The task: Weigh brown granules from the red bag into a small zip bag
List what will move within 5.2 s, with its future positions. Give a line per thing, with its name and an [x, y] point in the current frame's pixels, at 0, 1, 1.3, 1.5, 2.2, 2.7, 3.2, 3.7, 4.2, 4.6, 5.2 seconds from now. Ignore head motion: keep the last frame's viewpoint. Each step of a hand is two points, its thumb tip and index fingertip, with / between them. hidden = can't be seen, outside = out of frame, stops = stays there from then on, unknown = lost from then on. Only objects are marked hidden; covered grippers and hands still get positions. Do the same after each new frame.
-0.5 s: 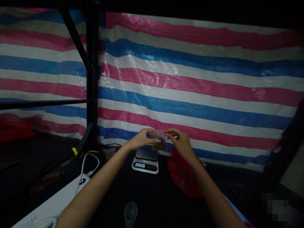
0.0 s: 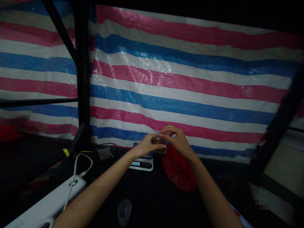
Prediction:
small clear zip bag of brown granules: [160, 144] [160, 141] [157, 134] [157, 135] [160, 136] [162, 136] [157, 135] [159, 137] [155, 139] [154, 140] [156, 141]
left hand: [165, 147]/[164, 144] [160, 135]/[161, 135] [155, 129]/[156, 130] [155, 129]/[156, 130] [154, 128]/[155, 129] [153, 127]/[153, 127] [151, 125]/[150, 126] [152, 125]/[151, 126] [153, 127]/[151, 127] [152, 126]/[150, 127] [155, 130]/[152, 129]
right hand: [160, 135]/[160, 135] [164, 131]/[165, 130] [164, 132]/[164, 128] [166, 130]/[165, 132] [166, 129]/[166, 131] [168, 127]/[167, 130] [166, 128]/[165, 130] [167, 128]/[167, 131] [164, 132]/[164, 132] stops

